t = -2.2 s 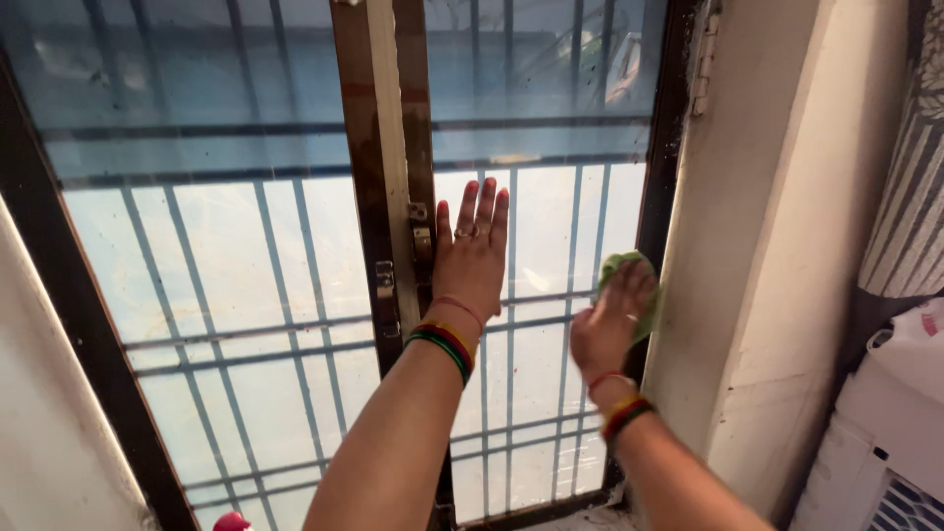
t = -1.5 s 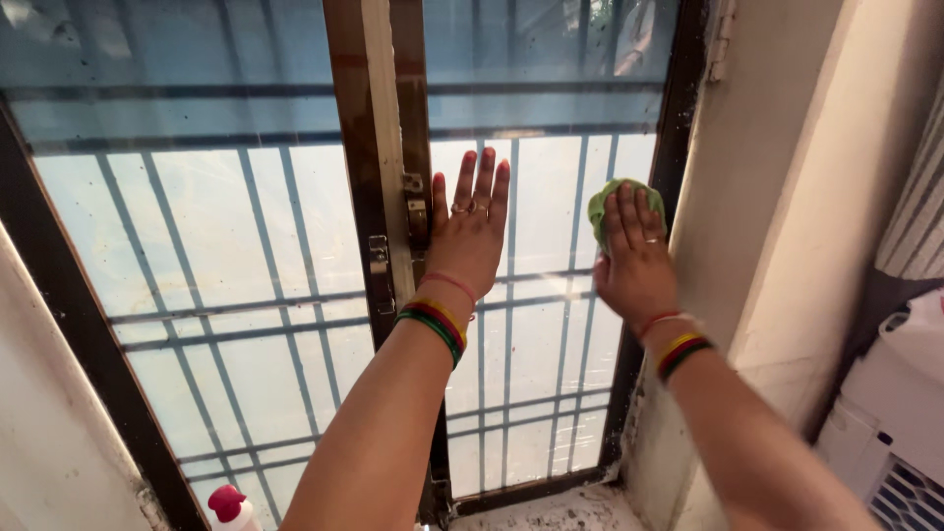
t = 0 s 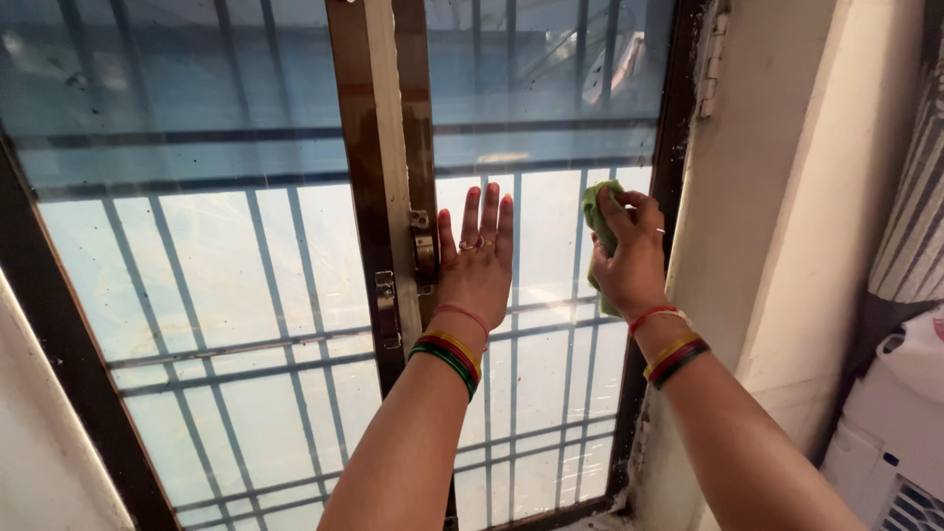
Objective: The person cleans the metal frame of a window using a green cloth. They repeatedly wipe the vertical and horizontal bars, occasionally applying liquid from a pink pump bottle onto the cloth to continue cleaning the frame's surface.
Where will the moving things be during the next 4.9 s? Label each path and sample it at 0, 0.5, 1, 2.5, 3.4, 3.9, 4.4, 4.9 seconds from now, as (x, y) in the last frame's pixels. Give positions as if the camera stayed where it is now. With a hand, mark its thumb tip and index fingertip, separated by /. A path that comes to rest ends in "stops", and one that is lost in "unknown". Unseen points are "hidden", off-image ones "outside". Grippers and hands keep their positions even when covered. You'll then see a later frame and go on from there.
green cloth: (603, 229) (594, 236) (589, 231) (602, 260) (603, 228) (635, 230) (589, 238) (627, 173)
right hand: (593, 236)/(598, 188) (573, 243)/(597, 195) (569, 240)/(587, 197) (594, 241)/(599, 218) (594, 249)/(598, 219) (640, 252)/(628, 234) (603, 258)/(583, 230) (632, 162)/(645, 143)

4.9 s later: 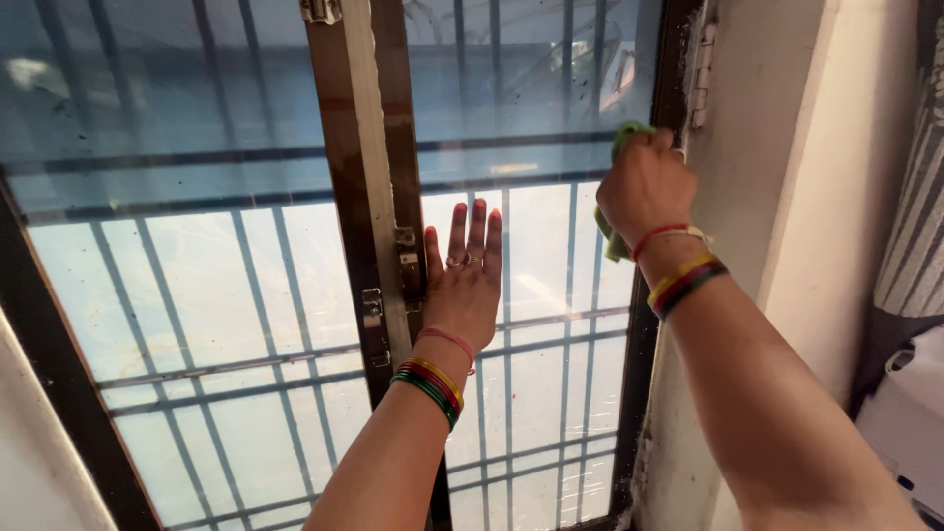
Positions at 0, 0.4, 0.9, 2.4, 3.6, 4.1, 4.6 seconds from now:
green cloth: (621, 184) (625, 287) (653, 130) (620, 411) (570, 483) (551, 493) (593, 437)
left hand: (461, 291)/(492, 212) (468, 295)/(493, 212) (471, 290)/(486, 213) (630, 446)/(569, 384) (530, 499)/(513, 465) (473, 423)/(487, 439) (555, 392)/(565, 376)
right hand: (626, 173)/(639, 153) (623, 288)/(634, 277) (664, 105)/(689, 61) (651, 368)/(654, 363) (648, 412)/(618, 403) (611, 450)/(610, 443) (570, 494)/(556, 433)

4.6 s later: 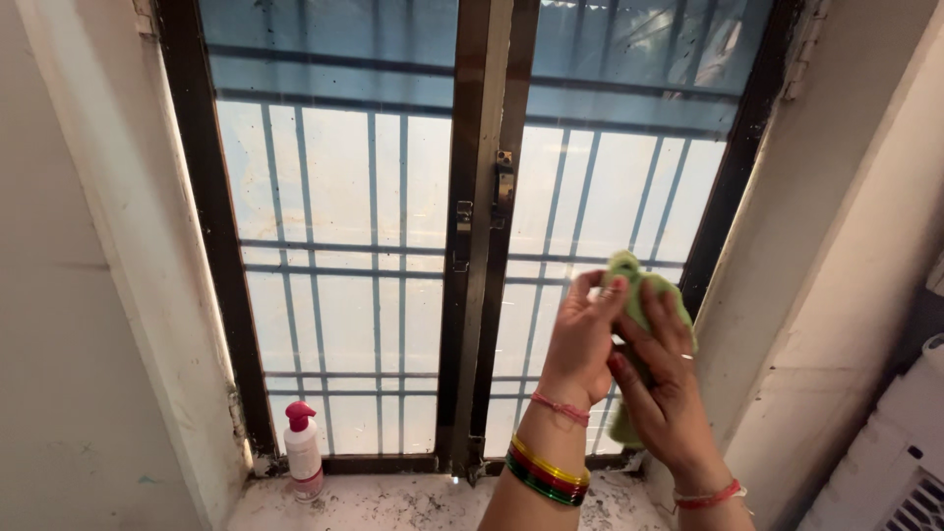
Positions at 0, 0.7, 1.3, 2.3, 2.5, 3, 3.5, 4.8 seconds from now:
green cloth: (642, 317) (624, 76) (550, 175) (549, 174) (549, 218) (644, 135) (554, 225) (571, 240)
left hand: (618, 280)/(624, 276) (531, 165)/(496, 111) (505, 184)/(494, 135) (506, 188)/(491, 149) (505, 188)/(486, 144) (500, 189)/(491, 155) (505, 190)/(495, 155) (518, 200)/(490, 148)
right hand: (617, 354)/(615, 307) (637, 63)/outside (503, 184)/(514, 135) (501, 182)/(509, 133) (500, 226)/(501, 185) (617, 148)/(608, 102) (511, 226)/(505, 202) (539, 245)/(519, 231)

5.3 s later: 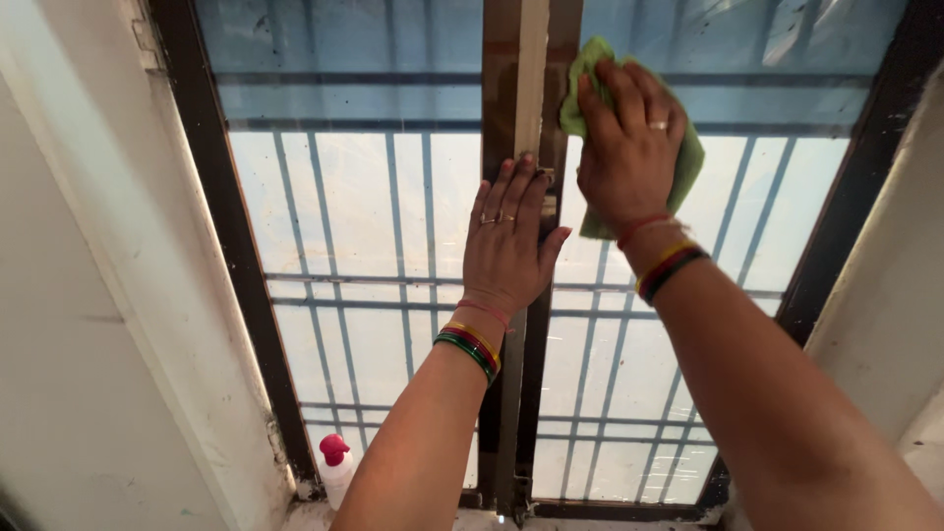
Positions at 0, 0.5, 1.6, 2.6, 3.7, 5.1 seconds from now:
green cloth: (631, 140) (631, 255) (629, 280) (628, 289) (630, 299) (740, 263)
left hand: (566, 227)/(540, 175) (563, 223)/(540, 173) (563, 204)/(541, 154) (602, 188)/(578, 114) (612, 167)/(592, 107) (594, 162)/(586, 135)
right hand: (597, 120)/(584, 86) (575, 250)/(567, 223) (597, 289)/(562, 261) (594, 294)/(554, 265) (603, 325)/(566, 288) (729, 232)/(777, 178)

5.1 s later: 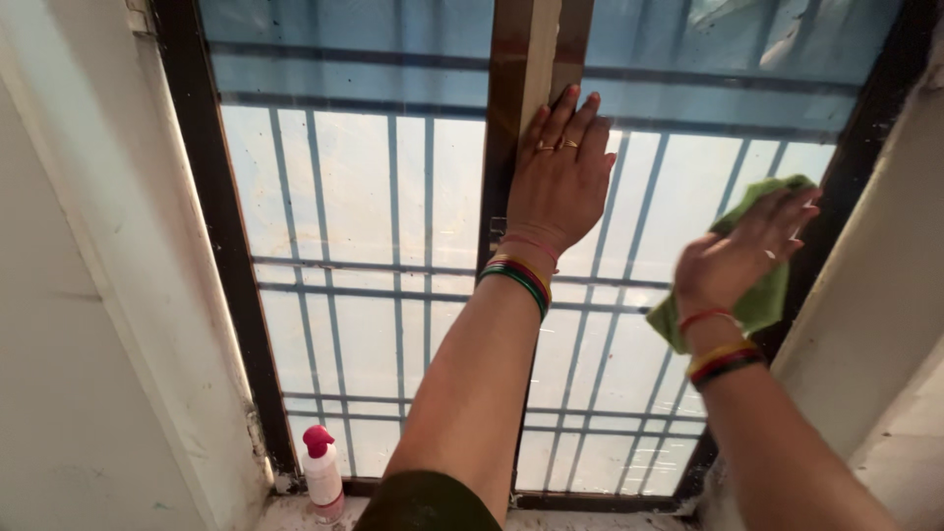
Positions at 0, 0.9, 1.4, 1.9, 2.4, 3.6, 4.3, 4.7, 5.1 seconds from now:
green cloth: (745, 265) (731, 274) (696, 199) (718, 253) (697, 212) (775, 115) (741, 320) (897, 148) (863, 157)
left hand: (608, 156)/(601, 127) (592, 155)/(603, 125) (606, 149)/(610, 122) (613, 152)/(607, 117) (611, 153)/(603, 111) (622, 163)/(610, 119) (676, 226)/(726, 160) (667, 236)/(737, 156) (676, 238)/(736, 154)
right hand: (735, 234)/(787, 181) (708, 247)/(764, 199) (610, 190)/(604, 136) (705, 211)/(777, 178) (605, 199)/(600, 143) (736, 93)/(753, 5) (715, 307)/(721, 247) outside (850, 134)/(908, 71)

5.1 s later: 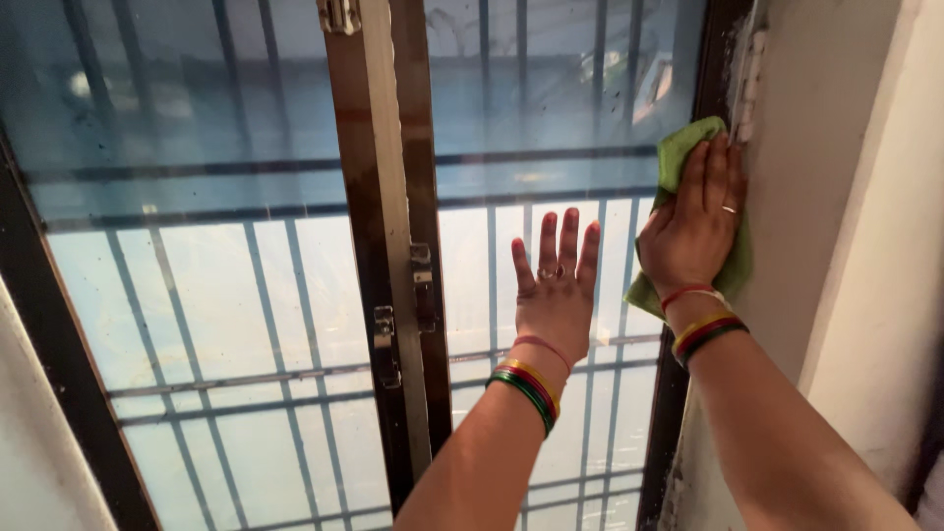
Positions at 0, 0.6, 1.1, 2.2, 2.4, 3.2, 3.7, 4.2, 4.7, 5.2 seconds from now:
green cloth: (690, 214) (674, 354) (695, 192) (642, 176) (640, 247) (643, 299) (685, 259) (664, 375) (661, 434) (627, 433)
left hand: (557, 305)/(589, 223) (562, 320)/(589, 227) (572, 329)/(591, 226) (587, 346)/(592, 228) (579, 337)/(578, 228) (560, 344)/(534, 231) (563, 342)/(536, 232) (561, 330)/(543, 233) (629, 433)/(613, 420) (558, 412)/(559, 402)
right hand: (676, 195)/(701, 141) (658, 346)/(667, 289) (679, 184)/(667, 128) (618, 177)/(612, 112) (605, 243)/(606, 193) (609, 280)/(593, 248) (660, 216)/(677, 189) (658, 324)/(673, 309) (714, 372)/(708, 346) (702, 399)/(707, 390)

